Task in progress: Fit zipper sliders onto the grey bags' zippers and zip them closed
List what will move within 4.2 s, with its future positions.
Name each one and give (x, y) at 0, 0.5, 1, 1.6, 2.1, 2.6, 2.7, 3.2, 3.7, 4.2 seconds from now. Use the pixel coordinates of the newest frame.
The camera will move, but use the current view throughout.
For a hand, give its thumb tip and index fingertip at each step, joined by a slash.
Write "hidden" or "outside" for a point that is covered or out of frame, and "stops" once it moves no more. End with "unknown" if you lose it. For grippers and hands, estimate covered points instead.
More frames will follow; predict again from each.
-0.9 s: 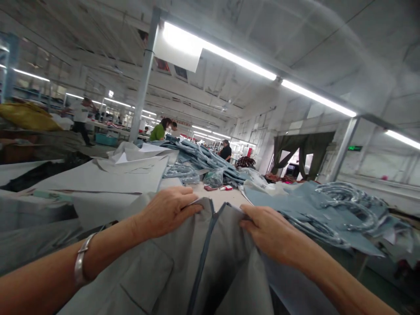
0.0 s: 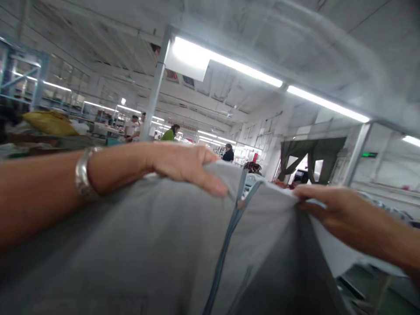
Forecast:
grey bag with blue zipper trim: (197, 249) (191, 237) (195, 235) (205, 230) (204, 230) (203, 231) (203, 231) (201, 233) (201, 234) (181, 278)
left hand: (225, 195)/(223, 199) (213, 208)/(204, 207) (222, 196)/(212, 206) (229, 202)/(216, 210) (229, 199)/(217, 208) (227, 200)/(215, 208) (227, 201)/(216, 209) (227, 202)/(216, 210) (225, 202)/(216, 211) (215, 199)/(207, 200)
right hand: (302, 208)/(302, 214) (235, 206)/(241, 224) (234, 212)/(233, 226) (233, 204)/(234, 220) (234, 204)/(240, 222) (234, 205)/(238, 223) (234, 205)/(238, 222) (233, 206)/(236, 223) (233, 207)/(235, 223) (226, 202)/(233, 215)

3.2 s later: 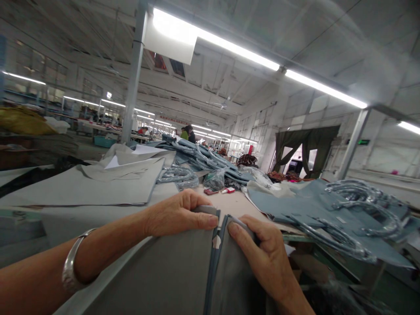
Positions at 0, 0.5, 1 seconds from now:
grey bag with blue zipper trim: (184, 277) (184, 278) outside
left hand: (222, 222)/(207, 232) (220, 222)/(208, 233) (207, 210)/(198, 211)
right hand: (232, 223)/(237, 248) (231, 225)/(236, 248) (222, 212)/(232, 230)

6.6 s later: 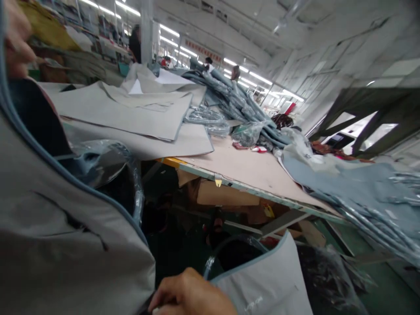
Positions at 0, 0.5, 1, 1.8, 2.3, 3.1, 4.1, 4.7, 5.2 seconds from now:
grey bag with blue zipper trim: (92, 254) (146, 216) (161, 206) (184, 207) (195, 210) (191, 204) (201, 197) stops
small metal zipper slider: hidden (217, 201) (218, 187) (219, 182) stops
right hand: outside/(147, 313) (220, 194)/(219, 192) (218, 188)/(217, 187) (236, 191)/(237, 184) unknown

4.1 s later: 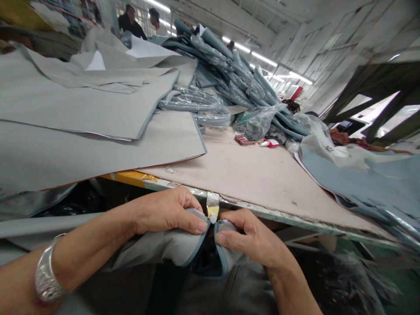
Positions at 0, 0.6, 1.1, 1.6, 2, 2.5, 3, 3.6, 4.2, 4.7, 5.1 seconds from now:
grey bag with blue zipper trim: (177, 258) (177, 257) (178, 257) (179, 257) (181, 256) (183, 253) (184, 249) (185, 247) (185, 250) stops
left hand: (208, 232)/(199, 234) (208, 230)/(197, 232) (207, 229)/(196, 233) (209, 227)/(200, 230) (211, 225)/(199, 228) (213, 224)/(201, 225) (218, 218)/(203, 222) (215, 221)/(199, 224) (209, 228)/(197, 228) stops
right hand: (215, 241)/(232, 242) (216, 240)/(229, 241) (219, 241)/(234, 241) (218, 238)/(229, 239) (217, 234)/(227, 237) (215, 229)/(226, 234) (217, 220)/(226, 228) (215, 223)/(225, 230) (215, 231)/(224, 236) (214, 229)/(222, 234) (214, 232)/(224, 235)

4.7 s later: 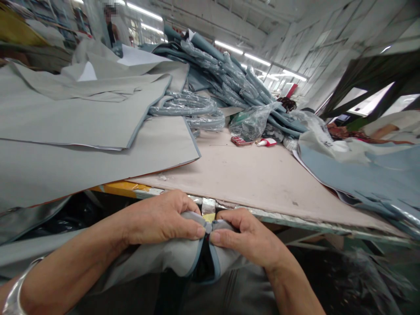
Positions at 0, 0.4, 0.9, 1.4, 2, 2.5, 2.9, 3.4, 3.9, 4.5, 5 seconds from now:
left hand: (205, 236)/(195, 236) (203, 237)/(194, 237) (201, 240)/(194, 238) (205, 237)/(194, 237) (210, 232)/(197, 230) (213, 231)/(198, 229) (210, 230)/(198, 230) (205, 238)/(195, 235) (209, 232)/(198, 233) (199, 245)/(190, 240) (198, 244)/(190, 239)
right hand: (210, 238)/(220, 242) (209, 243)/(222, 244) (209, 247)/(223, 244) (210, 238)/(221, 241) (211, 232)/(218, 238) (212, 230)/(219, 237) (209, 228)/(222, 238) (208, 233)/(223, 241) (210, 237)/(219, 238) (209, 235)/(221, 239) (207, 235)/(218, 244)

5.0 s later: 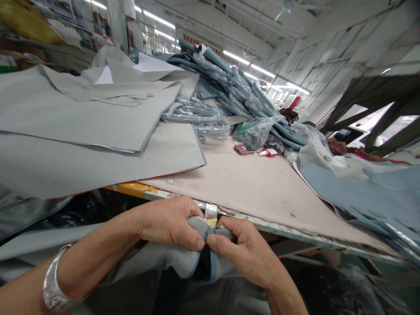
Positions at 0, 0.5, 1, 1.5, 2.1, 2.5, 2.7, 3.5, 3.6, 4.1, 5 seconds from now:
left hand: (202, 247)/(194, 242) (199, 251)/(196, 245) (197, 252)/(196, 246) (204, 251)/(198, 245) (205, 245)/(201, 245) (202, 248)/(201, 248) (205, 247)/(200, 246) (213, 242)/(201, 241) (212, 243)/(200, 242) (212, 237)/(201, 239) (207, 239)/(201, 239)

